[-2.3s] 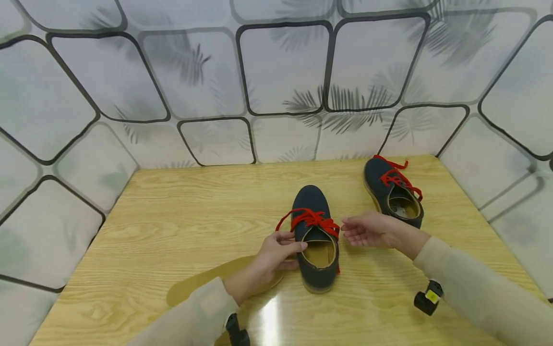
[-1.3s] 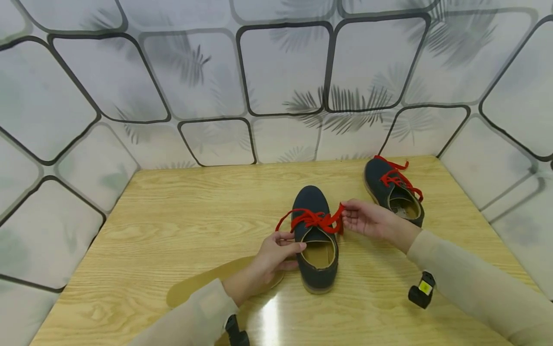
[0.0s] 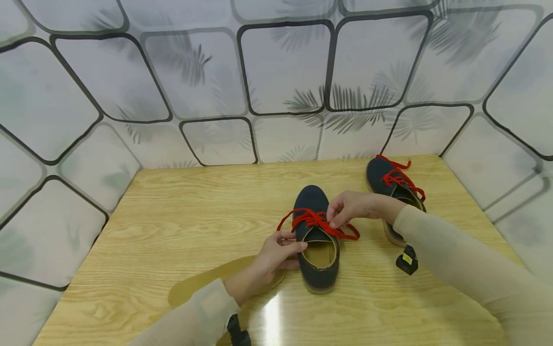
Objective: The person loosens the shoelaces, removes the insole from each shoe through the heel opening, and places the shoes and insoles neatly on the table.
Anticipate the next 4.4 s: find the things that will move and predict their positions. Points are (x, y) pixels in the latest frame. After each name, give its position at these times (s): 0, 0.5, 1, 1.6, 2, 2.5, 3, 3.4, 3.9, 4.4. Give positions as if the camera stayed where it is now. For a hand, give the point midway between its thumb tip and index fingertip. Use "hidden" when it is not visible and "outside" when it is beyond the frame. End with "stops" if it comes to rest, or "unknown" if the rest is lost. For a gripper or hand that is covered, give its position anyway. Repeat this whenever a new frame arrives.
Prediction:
right hand: (331, 224) (329, 221) (335, 215) (336, 208) (340, 205) (346, 198) (353, 191) (363, 184) (370, 180) (379, 180)

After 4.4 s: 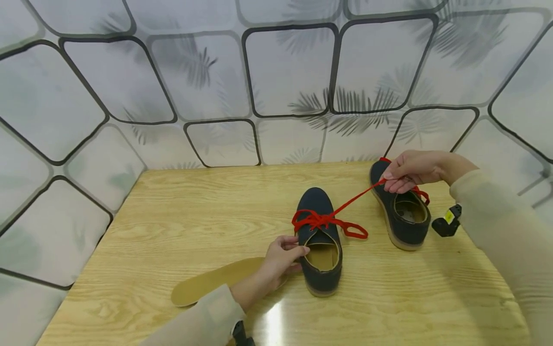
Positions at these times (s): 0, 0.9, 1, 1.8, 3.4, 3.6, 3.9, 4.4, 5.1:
red shoelace: (330, 217) (332, 216) (332, 216) (335, 216) hidden hidden hidden (341, 212) (341, 212)
right hand: (384, 182) (400, 177) (401, 173) (421, 160) unknown

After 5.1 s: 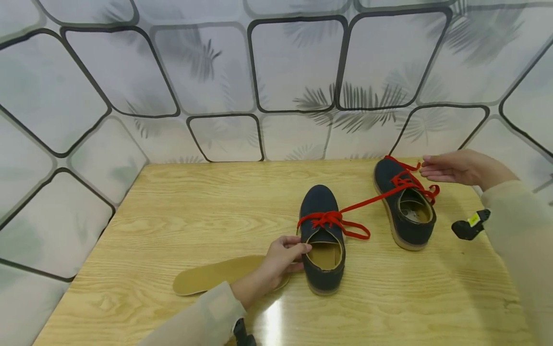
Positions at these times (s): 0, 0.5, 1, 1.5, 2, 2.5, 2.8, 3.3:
red shoelace: (346, 210) (346, 210) (346, 210) (346, 210) (346, 210) (334, 217) (333, 218) (330, 213)
right hand: (422, 160) (397, 161) (373, 170) (348, 181) (319, 194) (311, 215) (315, 218) (300, 198)

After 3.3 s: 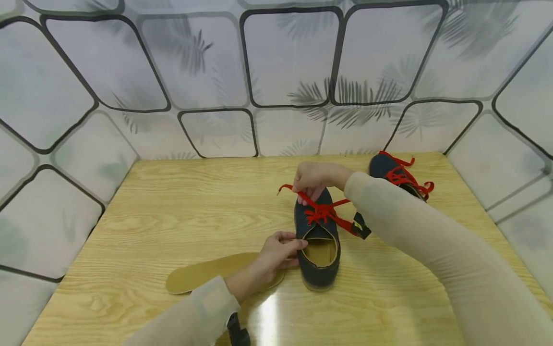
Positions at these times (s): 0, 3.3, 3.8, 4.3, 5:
red shoelace: (325, 210) hidden hidden (350, 202) (350, 202)

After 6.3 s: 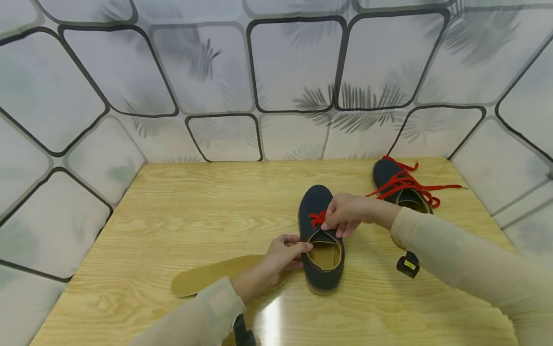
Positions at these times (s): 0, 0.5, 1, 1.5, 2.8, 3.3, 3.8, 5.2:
red shoelace: (321, 218) (324, 213) (323, 211) (328, 208) (330, 213) (333, 212) (331, 209) (336, 213)
right hand: (327, 226) (331, 224) (327, 221) (328, 214) (327, 217) (333, 204) (330, 202) (334, 209)

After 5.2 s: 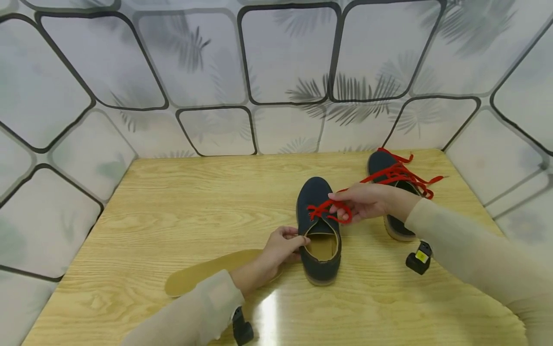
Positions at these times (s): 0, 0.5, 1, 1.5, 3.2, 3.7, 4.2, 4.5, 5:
red shoelace: (333, 206) (333, 193) (333, 189) (339, 183) hidden hidden (362, 198) stops
right hand: (330, 203) (335, 182) (337, 172) (346, 164) unknown

